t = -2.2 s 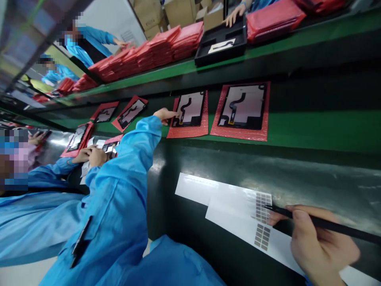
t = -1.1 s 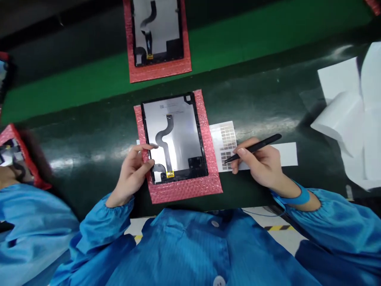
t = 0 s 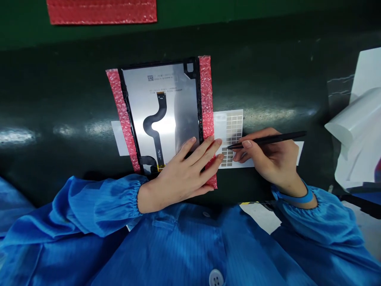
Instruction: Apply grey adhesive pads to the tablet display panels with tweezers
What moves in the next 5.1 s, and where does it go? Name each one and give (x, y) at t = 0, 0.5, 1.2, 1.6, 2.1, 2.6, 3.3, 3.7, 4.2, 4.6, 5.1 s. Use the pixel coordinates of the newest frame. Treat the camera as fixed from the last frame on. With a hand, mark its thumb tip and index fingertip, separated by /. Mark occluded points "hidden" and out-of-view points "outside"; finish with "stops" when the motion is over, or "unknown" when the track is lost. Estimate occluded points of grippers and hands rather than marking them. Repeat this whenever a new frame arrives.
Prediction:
black tweezers: (267, 140) (271, 132) (257, 108) (270, 109) (271, 107) (272, 108) (285, 168) (284, 169) (284, 164) (302, 167) (199, 137)
tablet display panel on red bubble wrap: (162, 118) (166, 118) (173, 126) (174, 132) (173, 132) (173, 132) (168, 133) (164, 126) (165, 125) (175, 128) (202, 128)
left hand: (213, 187)/(221, 155) (214, 185)/(222, 155) (210, 169)/(208, 141) (214, 169)/(213, 143) (214, 167)/(211, 140) (215, 166)/(212, 134) (221, 179)/(225, 152) (216, 192)/(229, 167) (217, 193)/(231, 166) (223, 198)/(237, 168) (209, 172)/(203, 142)
right hand: (242, 141)/(240, 142) (253, 130)/(249, 138) (228, 106)/(230, 111) (235, 110)/(237, 114) (231, 113)/(233, 116) (229, 115)/(234, 116) (259, 162)/(258, 161) (251, 165)/(252, 163) (253, 161)/(252, 160) (272, 160)/(267, 161) (170, 129)/(175, 136)

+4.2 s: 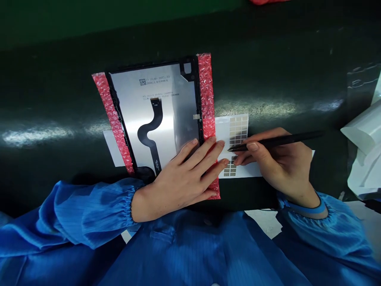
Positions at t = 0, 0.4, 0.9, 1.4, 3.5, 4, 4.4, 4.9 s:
black tweezers: (275, 141) (291, 136) (176, 101) (186, 98) hidden (319, 108) (317, 107) (327, 92)
tablet display panel on red bubble wrap: (158, 121) (170, 124) (196, 112) (208, 113) hidden hidden hidden hidden
left hand: (215, 192)/(226, 159) (222, 196)/(232, 158) (203, 165)/(192, 131) (188, 151)/(194, 127) unknown
right hand: (244, 145)/(243, 144) (260, 135)/(257, 139) (152, 102)/(158, 110) (161, 102)/(164, 107) unknown

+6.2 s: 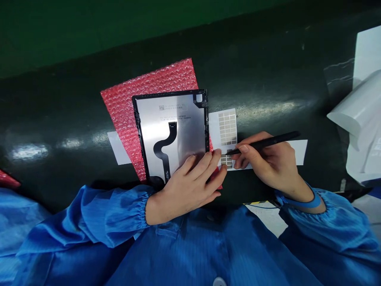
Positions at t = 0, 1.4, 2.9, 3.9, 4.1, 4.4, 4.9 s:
black tweezers: (263, 143) (244, 111) (272, 89) (268, 83) stops
tablet display panel on red bubble wrap: (173, 141) (174, 145) (175, 147) (177, 149) stops
left hand: (217, 189)/(224, 165) (207, 164)/(206, 139) (225, 169)/(223, 131) (224, 167)/(224, 131) (224, 167)/(224, 131) (223, 167)/(224, 131) (222, 164)/(224, 131)
right hand: (240, 147)/(237, 149) (218, 118)/(220, 123) (239, 97)/(238, 101) (238, 90)/(239, 97) (237, 93)/(238, 98) (236, 92)/(238, 99) (238, 89)/(240, 98)

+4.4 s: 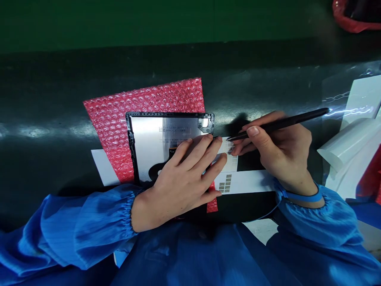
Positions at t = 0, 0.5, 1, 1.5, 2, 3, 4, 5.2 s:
black tweezers: (279, 125) (277, 124) (246, 131) (157, 135) (156, 134) (293, 158) (337, 136) (340, 159)
tablet display panel on red bubble wrap: (171, 161) (171, 161) (160, 166) (156, 154) (161, 152) (171, 173) outside hidden
tablet display panel on red bubble wrap: (363, 10) (363, 10) (363, 10) (363, 10) (363, 10) (363, 10) (363, 10) (177, 164)
left hand: (219, 189)/(224, 155) (218, 186)/(224, 154) (176, 194)/(190, 171) (167, 189)/(180, 169) (173, 188)/(177, 172) (131, 167)/(120, 171) unknown
right hand: (245, 127)/(244, 130) (248, 124)/(246, 129) (206, 126)/(209, 138) (138, 133)/(146, 139) (140, 132)/(142, 138) (263, 165)/(257, 156) (337, 135)/(290, 135) (315, 154)/(290, 147)

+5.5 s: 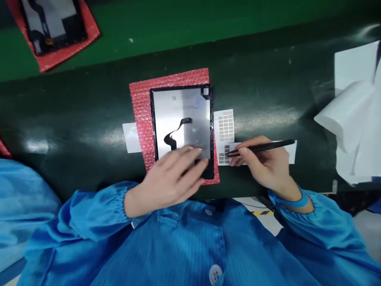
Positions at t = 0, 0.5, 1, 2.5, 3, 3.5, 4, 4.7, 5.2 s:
black tweezers: (261, 148) (255, 145) (258, 127) (263, 92) (262, 95) (256, 91) (253, 86) (175, 93) (176, 93)
tablet display panel on red bubble wrap: (182, 133) (182, 131) (185, 133) (182, 135) (182, 135) (182, 134) (192, 133) (196, 127) (195, 125)
left hand: (198, 177)/(206, 159) (212, 182)/(217, 171) (216, 185)/(219, 168) (208, 163)/(215, 147) (221, 169)/(225, 139) (220, 169)/(225, 138) (214, 176)/(221, 151) (181, 159)/(189, 136) (178, 153)/(186, 139)
right hand: (240, 146)/(238, 148) (233, 146)/(232, 147) (237, 127)/(236, 135) (238, 95)/(236, 103) (236, 100)/(235, 105) (232, 98)/(233, 106) (231, 89)/(228, 99) (159, 97)/(164, 105) (160, 97)/(164, 105)

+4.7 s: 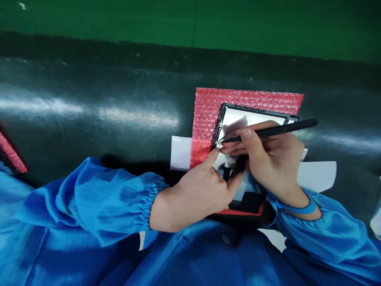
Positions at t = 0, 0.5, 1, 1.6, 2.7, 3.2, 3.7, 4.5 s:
black tweezers: (269, 132) (269, 131) (269, 130) (271, 130) (380, 184) (377, 184) (380, 184) (333, 211)
tablet display panel on red bubble wrap: (251, 157) (253, 155) (252, 155) (247, 159) (246, 125) outside stops
tablet display panel on red bubble wrap: hidden hidden hidden outside outside outside hidden (229, 148)
left hand: (225, 187)/(240, 164) (222, 180)/(234, 166) (222, 180)/(234, 167) (228, 204)/(233, 167) (226, 108)/(191, 98) outside outside (244, 217)/(257, 208)
right hand: (240, 126)/(238, 133) (239, 125)/(235, 132) (238, 126)/(235, 132) (246, 122)/(237, 131) (379, 178)/(341, 171) (379, 182)/(331, 170) outside/(334, 168) (305, 200)/(299, 197)

